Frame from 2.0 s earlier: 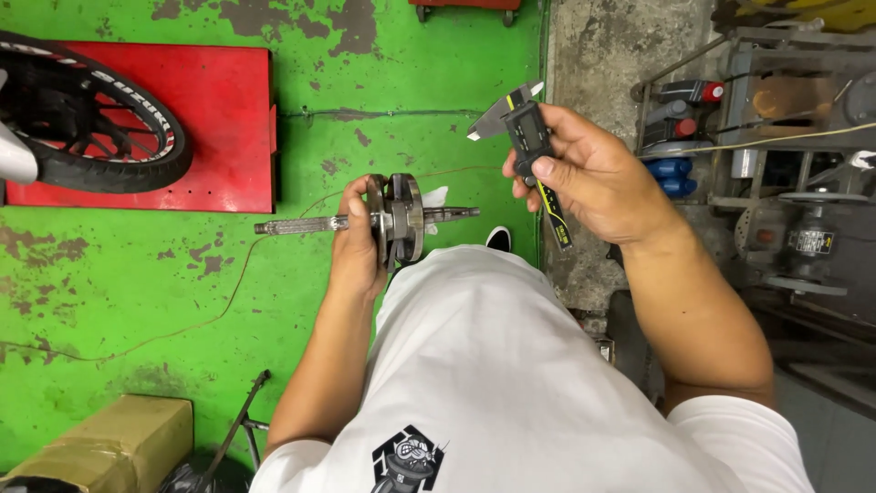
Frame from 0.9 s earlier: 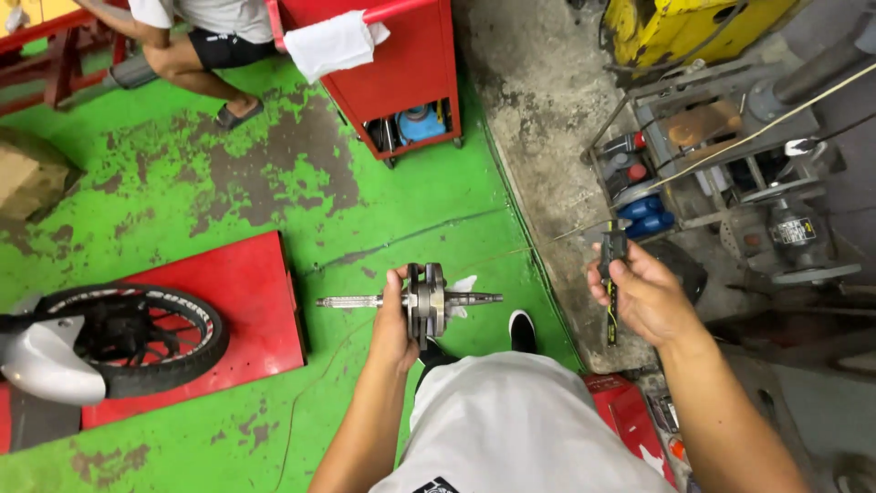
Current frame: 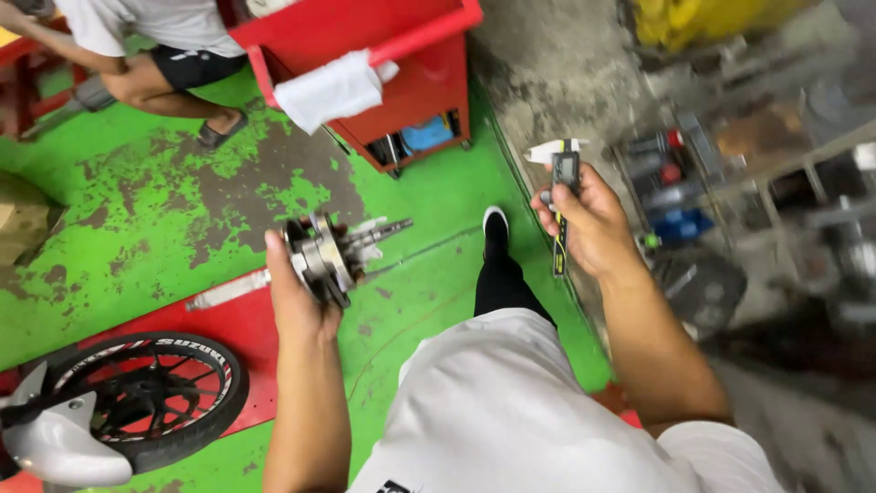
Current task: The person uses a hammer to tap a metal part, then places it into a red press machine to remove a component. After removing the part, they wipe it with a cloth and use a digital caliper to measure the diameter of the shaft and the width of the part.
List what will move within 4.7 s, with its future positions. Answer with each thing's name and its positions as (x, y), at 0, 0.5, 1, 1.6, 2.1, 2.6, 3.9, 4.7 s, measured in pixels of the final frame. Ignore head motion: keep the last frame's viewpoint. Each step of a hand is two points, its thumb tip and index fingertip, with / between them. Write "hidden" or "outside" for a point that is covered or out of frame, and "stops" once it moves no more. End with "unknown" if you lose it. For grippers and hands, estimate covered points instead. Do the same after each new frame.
steel crankshaft: (319, 259) outside outside outside stops
digital caliper: (565, 174) outside outside outside outside outside outside outside
stained white wiping cloth: (365, 241) (335, 69) outside outside outside hidden outside outside
left hand: (270, 237)/(306, 221) outside outside outside outside outside outside outside
right hand: (556, 189)/(552, 169) outside outside outside outside outside outside outside

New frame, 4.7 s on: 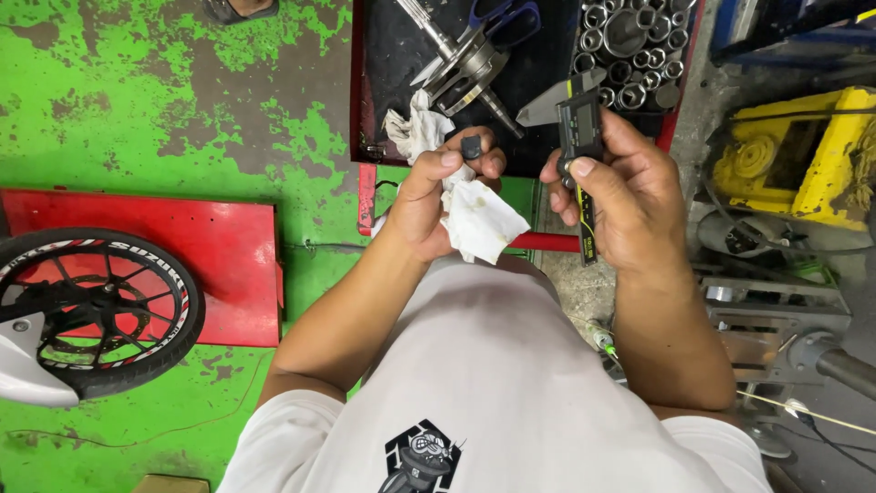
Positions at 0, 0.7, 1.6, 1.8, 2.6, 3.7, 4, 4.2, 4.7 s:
digital caliper: (580, 127) (570, 136) (568, 148) (568, 149) (569, 142) (559, 161) (547, 173) (540, 178) (535, 186)
stained white wiping cloth: (480, 219) (476, 219) (485, 219) (489, 223) (487, 221) (480, 226) (480, 234) (483, 236) (488, 237)
left hand: (462, 157)/(489, 140) (451, 162)/(472, 155) (457, 173)/(472, 149) (467, 179)/(476, 160) (467, 174)/(481, 157) (489, 172)/(464, 194) (503, 190)/(508, 154) (514, 186)/(507, 167) (510, 190)/(482, 197)
right hand: (576, 168)/(566, 117) (556, 185)/(572, 103) (559, 181)/(563, 114) (561, 183)/(565, 114) (563, 178)/(571, 107) (557, 200)/(561, 124) (553, 208)/(546, 135) (548, 207)/(534, 137) (541, 215)/(521, 144)

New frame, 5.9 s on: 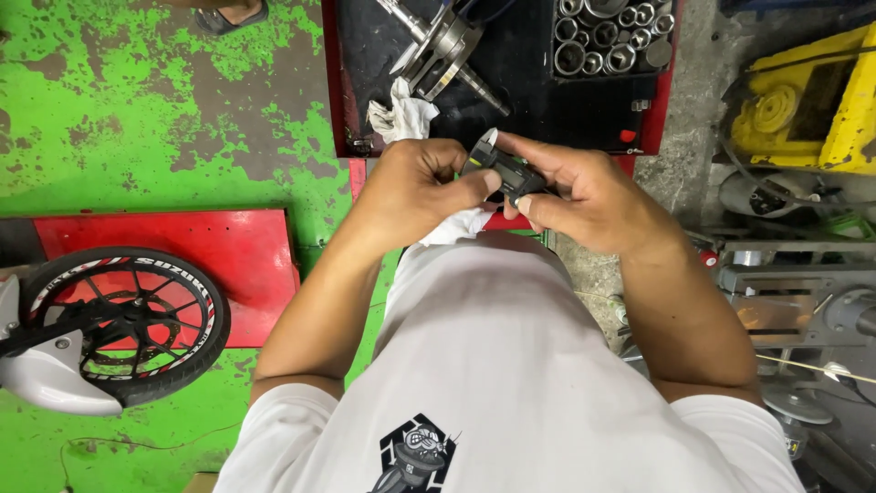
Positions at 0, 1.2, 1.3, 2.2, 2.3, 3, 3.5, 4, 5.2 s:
digital caliper: (509, 173) (481, 104) (472, 98) (481, 116) (481, 118) (483, 122) (484, 113) (435, 84) (554, 42)
stained white wiping cloth: (460, 225) (472, 192) (470, 197) (480, 220) (481, 221) (484, 215) (488, 200) (447, 172) (462, 211)
left hand: (488, 182)/(460, 197) (457, 138)/(463, 145) (439, 119)/(453, 167) (461, 148)/(469, 199) (454, 152)/(465, 194) (461, 159)/(458, 200) (471, 153)/(471, 170) (422, 123)/(397, 164) (483, 142)/(489, 128)
right hand: (524, 204)/(493, 133) (537, 93)/(486, 86) (519, 113)/(500, 102) (503, 121)/(507, 121) (503, 122)/(508, 127) (508, 120)/(511, 121) (520, 106)/(517, 104) (540, 86)/(548, 52) (579, 95)/(593, 61)

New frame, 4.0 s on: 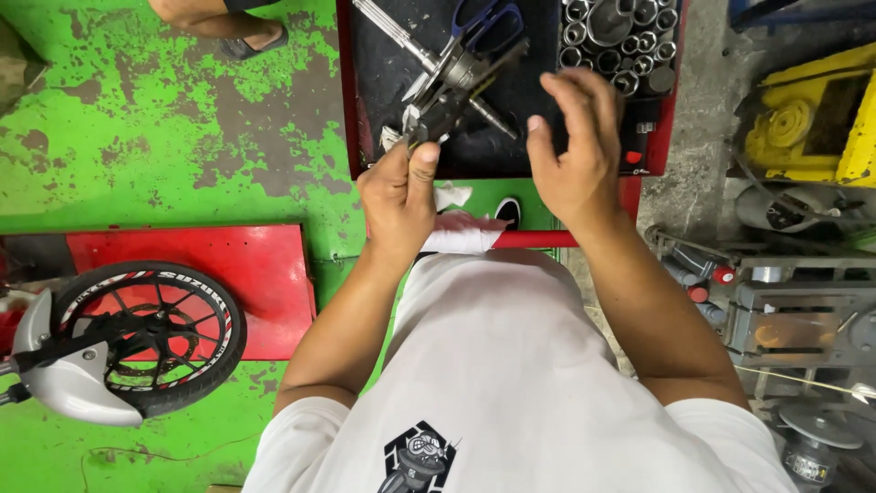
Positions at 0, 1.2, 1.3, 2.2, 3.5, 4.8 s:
digital caliper: (439, 114) (556, 69) (554, 72) (518, 132) (437, 148) (407, 172)
stained white wiping cloth: (452, 196) (468, 231) (465, 235) (494, 232) (454, 225) (429, 245)
short steel socket ring: (572, 84) (572, 84) (572, 84) (572, 84) (572, 80) (534, 140)
left hand: (428, 151)/(405, 188) (487, 166)/(494, 152) (484, 171)/(493, 156) (507, 149)/(512, 182) (408, 133)/(467, 135) (379, 160)/(437, 159)
right hand: (541, 113)/(547, 82) (582, 118)/(595, 85) (578, 123)/(588, 89) (565, 174)/(543, 191) (567, 95)/(600, 81) (568, 88)/(564, 79)

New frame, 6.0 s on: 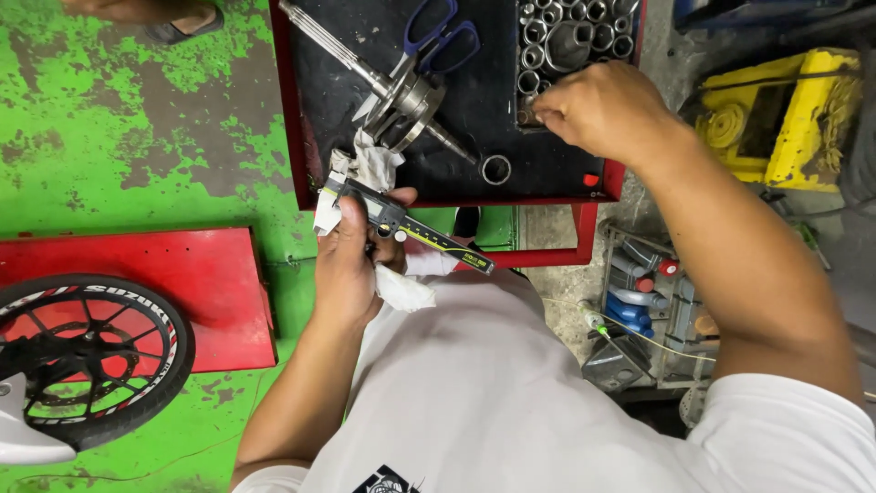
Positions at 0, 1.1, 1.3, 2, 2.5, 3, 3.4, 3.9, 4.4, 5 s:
digital caliper: (375, 208) (334, 199) (325, 198) (322, 217) (313, 230) (320, 219) (320, 218) (326, 213) (330, 216) (313, 219)
stained white wiping cloth: (404, 289) (387, 255) (379, 231) (366, 254) (360, 260) (368, 264) (372, 270) (374, 267) (385, 272) (377, 268)
silver button battery: hidden hidden (374, 270) hidden hidden hidden hidden (385, 280) (406, 269) (433, 256)
left hand: (346, 201)/(408, 191) (293, 200)/(356, 174) (283, 205)/(342, 165) (291, 219)/(344, 178) (273, 227)/(338, 187) (286, 222)/(345, 187) (275, 225)/(344, 184) (283, 217)/(351, 178) (287, 226)/(356, 185) (269, 228)/(338, 188)
right hand: (544, 113)/(534, 109) (447, 228)/(448, 222) (386, 268)/(376, 263) (377, 270)/(359, 252) (372, 271)/(360, 255) (386, 266)/(360, 258) (383, 283)/(370, 278) (381, 282)/(375, 270) (395, 269)/(396, 259) (438, 239)/(419, 238)

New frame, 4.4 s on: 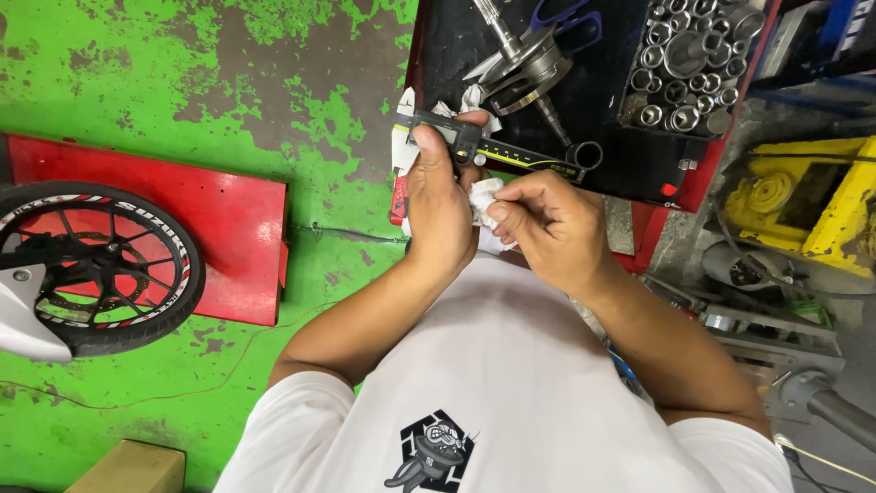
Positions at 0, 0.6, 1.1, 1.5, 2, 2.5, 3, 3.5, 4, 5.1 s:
digital caliper: (453, 137) (433, 138) (459, 149) (483, 160) (486, 158) (485, 165) (484, 165) (483, 166) (484, 161) (496, 162)
stained white wiping cloth: (487, 204) (477, 200) (490, 223) (508, 240) (501, 242) (503, 244) (501, 244) (503, 244) (502, 243) (511, 244)
silver button battery: (515, 202) (542, 196) (525, 194) (510, 192) (490, 190) (493, 192) (493, 193) (511, 192) (499, 187) (502, 189)
left hand: (417, 133)/(482, 115) (396, 132)/(460, 117) (418, 139)/(482, 135) (454, 155)/(523, 160) (462, 161)/(512, 153) (467, 163)/(516, 152) (470, 167)/(509, 147) (457, 162)/(520, 174) (469, 156)/(527, 176) (480, 164)/(522, 157)
right hand: (497, 204)/(499, 195) (557, 178)/(530, 179) (534, 191)/(529, 173) (512, 184)/(512, 176) (503, 189)/(489, 185) (504, 190)/(497, 175) (495, 192)/(499, 185) (515, 183)/(516, 184) (505, 184)/(500, 191) (507, 185)/(502, 197)

